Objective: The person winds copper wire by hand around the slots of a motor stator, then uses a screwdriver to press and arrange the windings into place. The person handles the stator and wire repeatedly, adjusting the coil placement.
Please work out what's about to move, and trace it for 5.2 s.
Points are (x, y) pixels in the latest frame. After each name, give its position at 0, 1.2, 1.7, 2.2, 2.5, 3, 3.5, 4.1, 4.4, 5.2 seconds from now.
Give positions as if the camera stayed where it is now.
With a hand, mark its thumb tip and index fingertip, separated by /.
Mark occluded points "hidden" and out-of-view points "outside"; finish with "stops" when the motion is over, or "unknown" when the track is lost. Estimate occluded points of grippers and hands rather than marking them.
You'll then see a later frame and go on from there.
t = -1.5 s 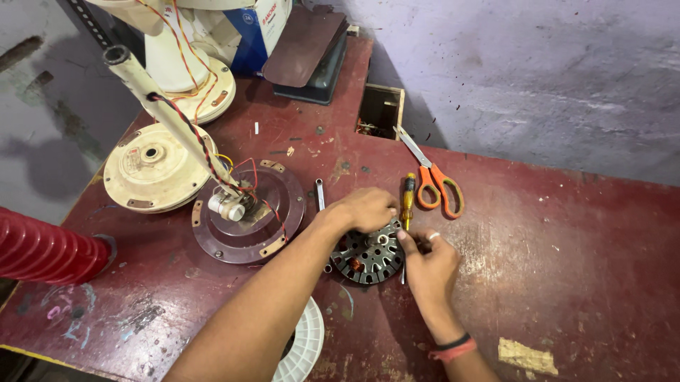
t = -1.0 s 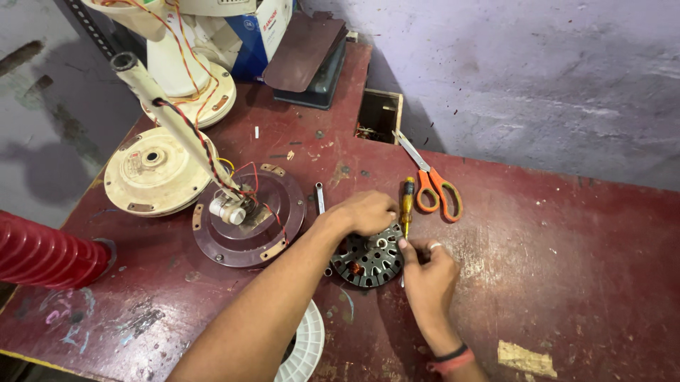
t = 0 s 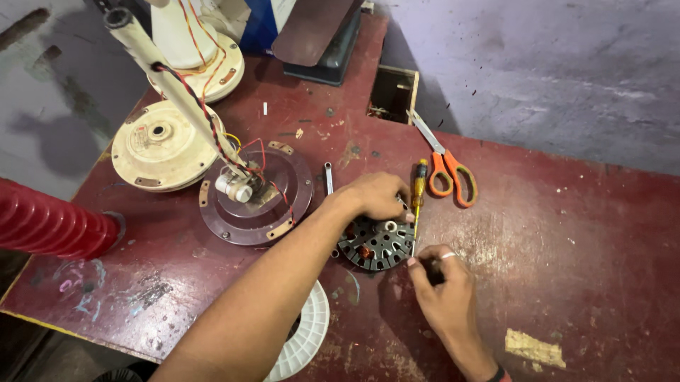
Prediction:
round slotted motor stator: (376, 240) (365, 244) stops
dark folded sandpaper strip: (433, 273) (420, 274) (413, 271) (414, 267) (407, 274) (407, 276) (412, 263) (425, 246) (417, 259) (417, 256)
left hand: (408, 222)/(407, 205) (403, 221)/(405, 205) (403, 219)/(402, 203) (401, 223)/(401, 203) (402, 222)/(402, 202) (401, 221)/(402, 201) (399, 216)/(394, 197) (402, 215)/(398, 197) stops
right hand: (416, 261)/(425, 257) (400, 264)/(400, 254) (393, 258)/(397, 255) (394, 257)/(397, 253) (392, 255)/(397, 256) (391, 256)/(392, 254) (394, 248)/(397, 244) (398, 245)/(402, 244) (396, 249)/(399, 249) (397, 240)/(406, 242)

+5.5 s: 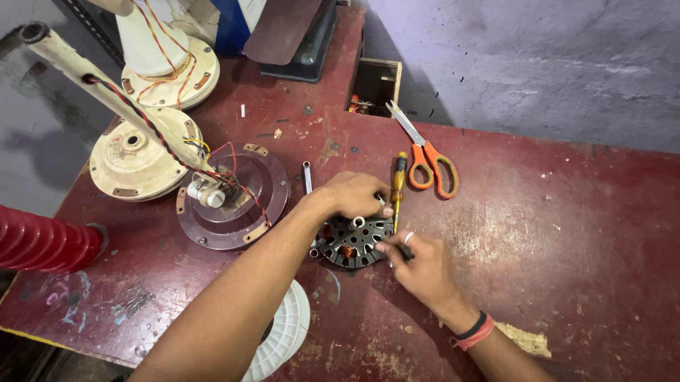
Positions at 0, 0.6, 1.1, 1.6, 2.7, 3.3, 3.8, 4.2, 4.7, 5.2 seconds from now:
dark folded sandpaper strip: (405, 251) (413, 244) (409, 246) (399, 268) (397, 239) (392, 237) (394, 235) (388, 240) (395, 234) (400, 232)
left hand: (388, 213)/(391, 196) (390, 215)/(392, 201) (389, 208)/(378, 196) (385, 202)/(379, 193) (387, 202)/(382, 188) (386, 202)/(383, 186) (385, 200)/(382, 188) stops
right hand: (385, 238)/(392, 239) (387, 240)/(392, 243) (384, 246)/(387, 247) (376, 259)/(383, 257) (381, 274)/(374, 263) (374, 273)/(375, 257) (377, 270)/(377, 262) (378, 268)/(377, 260) (383, 265)/(379, 259) (392, 258)/(388, 257)

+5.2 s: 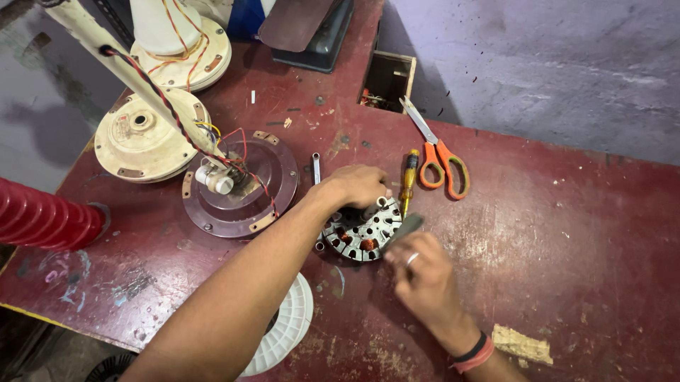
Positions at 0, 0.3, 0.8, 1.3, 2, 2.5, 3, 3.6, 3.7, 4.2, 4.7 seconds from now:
dark folded sandpaper strip: (405, 230) (397, 235) (410, 224) (399, 230) (400, 226) (397, 233) (414, 218) (416, 219) (411, 223) (406, 228) (402, 231)
left hand: (389, 194)/(385, 185) (385, 193)/(383, 187) (385, 192)/(384, 186) (390, 197)/(396, 186) (397, 207)/(399, 198) (399, 215)/(403, 203) (399, 207)/(400, 198) (393, 197)/(390, 186) (392, 197)/(386, 189) (385, 193)/(375, 193) (381, 187)/(370, 187)

